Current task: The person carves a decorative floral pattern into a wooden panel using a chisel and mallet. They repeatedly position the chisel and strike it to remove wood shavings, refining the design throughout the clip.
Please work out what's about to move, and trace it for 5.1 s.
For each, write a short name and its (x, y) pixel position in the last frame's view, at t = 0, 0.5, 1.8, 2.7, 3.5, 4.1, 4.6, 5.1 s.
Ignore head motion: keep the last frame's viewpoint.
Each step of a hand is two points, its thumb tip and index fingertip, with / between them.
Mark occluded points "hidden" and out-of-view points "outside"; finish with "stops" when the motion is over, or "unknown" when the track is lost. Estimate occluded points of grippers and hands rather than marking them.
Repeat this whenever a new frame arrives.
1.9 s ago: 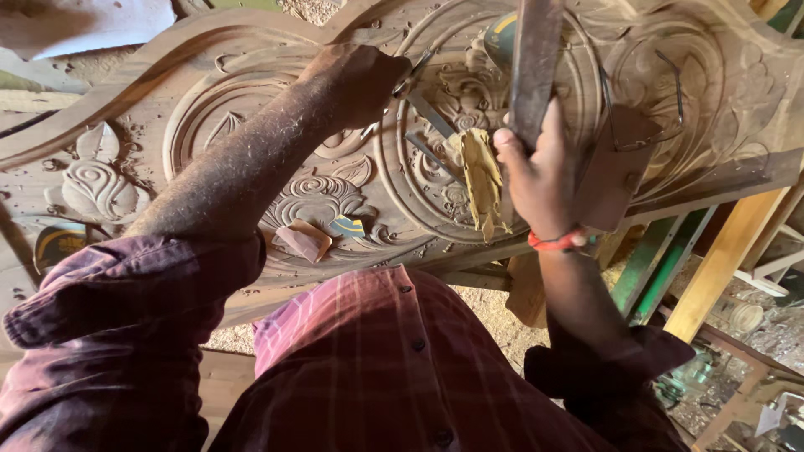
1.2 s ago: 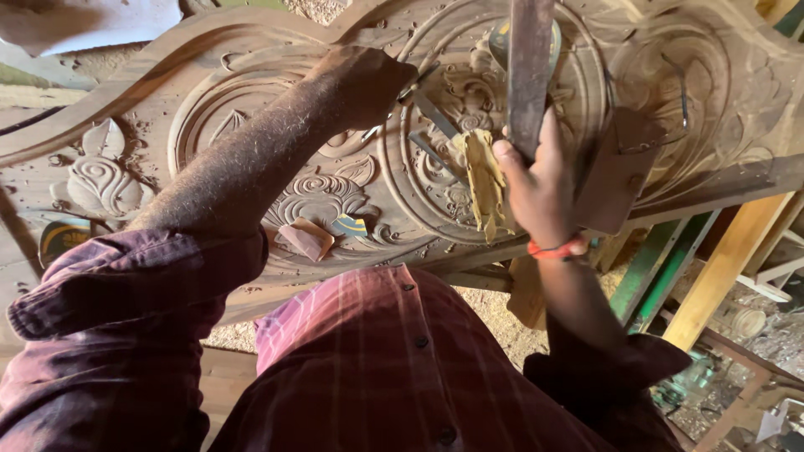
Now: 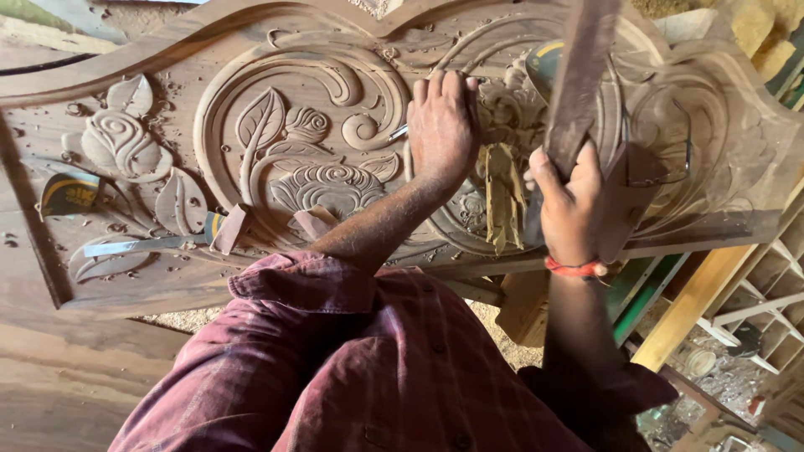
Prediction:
dark wooden mallet stick: (570, 113) (531, 119) (556, 138) (506, 154) (515, 168) (488, 178) (511, 190) (478, 191)
thin metal chisel: (435, 108) (435, 109) (437, 114) (435, 119) (438, 123) (434, 125) (435, 126) (433, 131)
left hand: (469, 82)/(458, 94) (473, 81)/(460, 93) (479, 92)/(467, 104) (485, 117)/(468, 115) (486, 117)/(469, 120) (477, 132)/(467, 113) (481, 132)/(469, 127) (481, 159)/(476, 121)
right hand: (535, 156)/(543, 147) (507, 163)/(528, 159) (518, 183)/(522, 180) (486, 203)/(496, 190) (477, 213)/(487, 195) (456, 219)/(487, 191) (468, 214)/(484, 198) (442, 223)/(466, 196)

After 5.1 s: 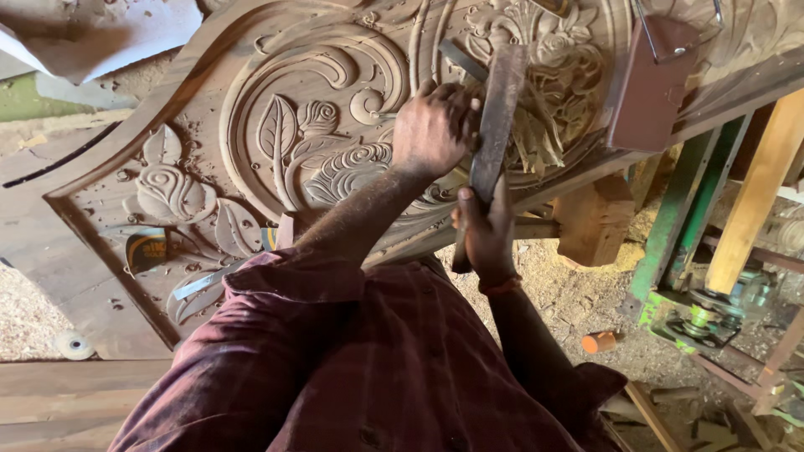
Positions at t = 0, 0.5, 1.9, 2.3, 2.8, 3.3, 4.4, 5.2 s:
dark wooden mallet stick: (491, 153) (516, 154) (479, 176) (521, 184) (519, 177) (501, 183) (516, 124) (479, 62)
thin metal chisel: (430, 110) (432, 117) (284, 152) (308, 204) (397, 238) (359, 106) (384, 82) (387, 81)
left hand: (485, 121)/(469, 86) (476, 124)/(468, 123) (295, 159)/(299, 143) (315, 200)/(310, 183) (405, 231)/(393, 211) (373, 125)/(359, 100) (390, 104)/(370, 84) (390, 106)/(373, 85)
right hand: (465, 195)/(482, 161) (475, 193)/(505, 165) (482, 229)/(505, 184) (513, 231)/(510, 213) (518, 221)/(510, 205) (510, 227)/(504, 210) (532, 187)/(536, 160) (502, 110)/(508, 61)

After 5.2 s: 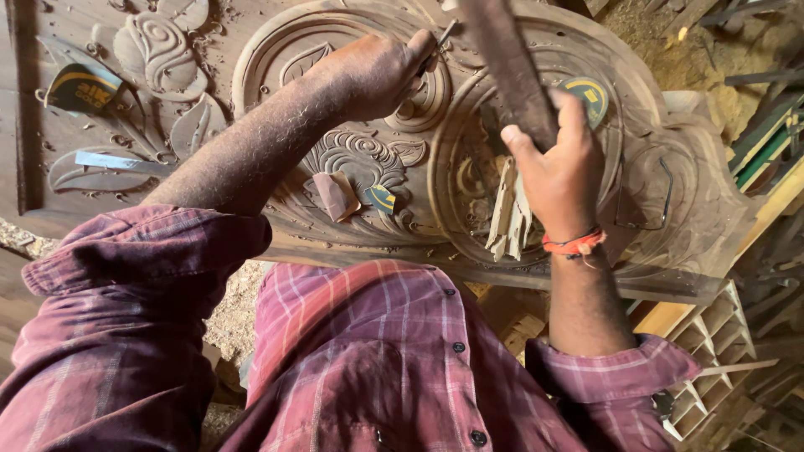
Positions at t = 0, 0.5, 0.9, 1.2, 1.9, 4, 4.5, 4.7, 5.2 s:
dark wooden mallet stick: (518, 78) (522, 77) (507, 67) (508, 55) (510, 45) (486, 41) (450, 52) (452, 51) (545, 220)
thin metal chisel: (427, 55) (427, 59) (424, 54) (421, 52) (416, 56) (392, 68) (374, 80) (364, 99) (283, 75)
left hand: (414, 77)/(414, 50) (409, 83)/(416, 47) (401, 83)/(408, 40) (401, 75)/(406, 40) (406, 74)/(400, 44) (392, 78)/(383, 69) (390, 95)/(378, 84) (388, 105)/(369, 88) (296, 71)/(279, 55)
right hand: (508, 128)/(537, 92) (506, 119)/(537, 55) (512, 110)/(541, 41) (517, 99)/(540, 31) (521, 87)/(533, 6) (494, 75)/(512, 46) (489, 73)/(454, 17) (478, 85)/(458, 7) (524, 252)/(524, 241)

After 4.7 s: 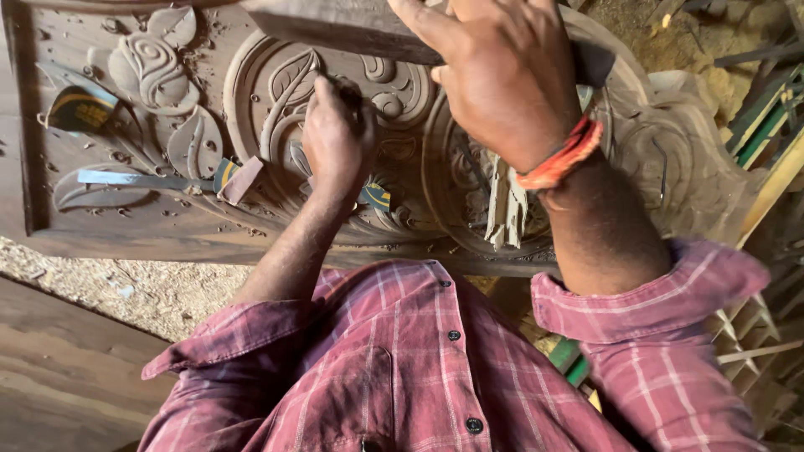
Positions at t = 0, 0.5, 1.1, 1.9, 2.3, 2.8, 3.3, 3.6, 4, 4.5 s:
dark wooden mallet stick: (404, 34) (536, 193) (486, 222) (476, 214) (475, 211) (516, 171) (522, 160) (518, 145) (523, 146) (505, 131)
thin metal chisel: (342, 95) (256, 81) (353, 167) (448, 55) (460, 72) (463, 71) (463, 75) (475, 75) (453, 68) (450, 76)
left hand: (366, 98)/(345, 84) (267, 76)/(250, 63) (365, 178)/(358, 158) (448, 69)/(459, 49) (442, 71)/(460, 60) (452, 69)/(461, 62) (457, 66)/(465, 66) (470, 66)/(484, 64) (446, 64)/(453, 60) (440, 69)/(456, 64)
right hand: (437, 64)/outside (519, 228)/(519, 217) (477, 261)/(475, 247) (458, 249)/(459, 240) (451, 242)/(455, 241) (487, 205)/(494, 198) (493, 186)/(503, 178) (489, 159)/(527, 152) (498, 156)/(529, 144) (482, 157)/(527, 143)

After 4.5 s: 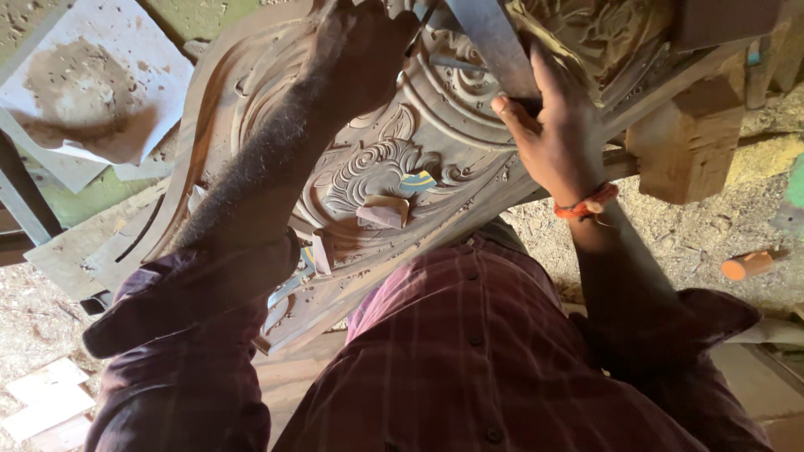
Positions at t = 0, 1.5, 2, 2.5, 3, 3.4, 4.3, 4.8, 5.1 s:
dark wooden mallet stick: (499, 50) (541, 53) (516, 64) (503, 71) (546, 72) (527, 77) (545, 89) (538, 94) (537, 98)
thin metal chisel: (413, 40) (423, 45) (422, 52) (425, 57) (430, 60) (429, 59) (432, 65) (430, 70) (431, 74)
left hand: (399, 47)/(408, 24) (406, 55)/(413, 37) (406, 59)/(413, 44) (409, 59)/(416, 49) (408, 63)/(421, 51) (408, 63)/(413, 55) (413, 70)/(421, 59) (408, 65)/(425, 58) (407, 66)/(437, 54)
right hand: (501, 96)/(533, 40) (510, 95)/(541, 45) (501, 108)/(538, 51) (505, 119)/(547, 59) (514, 114)/(557, 58) (504, 128)/(550, 63) (508, 132)/(549, 82) (511, 139)/(554, 91) (509, 139)/(561, 90)

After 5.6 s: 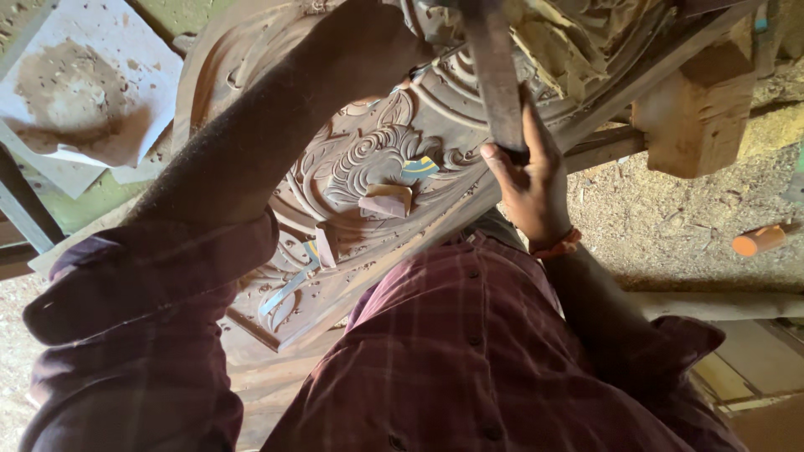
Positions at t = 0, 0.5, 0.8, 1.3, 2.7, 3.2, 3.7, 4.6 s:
dark wooden mallet stick: (500, 95) (501, 101) (501, 109) (496, 125) (497, 85) (469, 80) (499, 73) (510, 53)
thin metal chisel: (422, 70) (422, 72) (428, 73) hidden (383, 244) (367, 236) (345, 224) (317, 234)
left hand: (393, 57)/(409, 54) (391, 73)/(401, 61) (394, 65)/(401, 51) (386, 58)/(379, 58) (388, 251)/(379, 237) (371, 236)/(364, 219) (351, 234)/(344, 213) (325, 240)/(318, 222)
right hand: (484, 143)/(532, 92) (485, 151)/(529, 92) (477, 162)/(513, 105) (486, 176)/(504, 129) (505, 120)/(501, 109) (480, 125)/(486, 104) (494, 123)/(507, 96) (500, 106)/(533, 82)

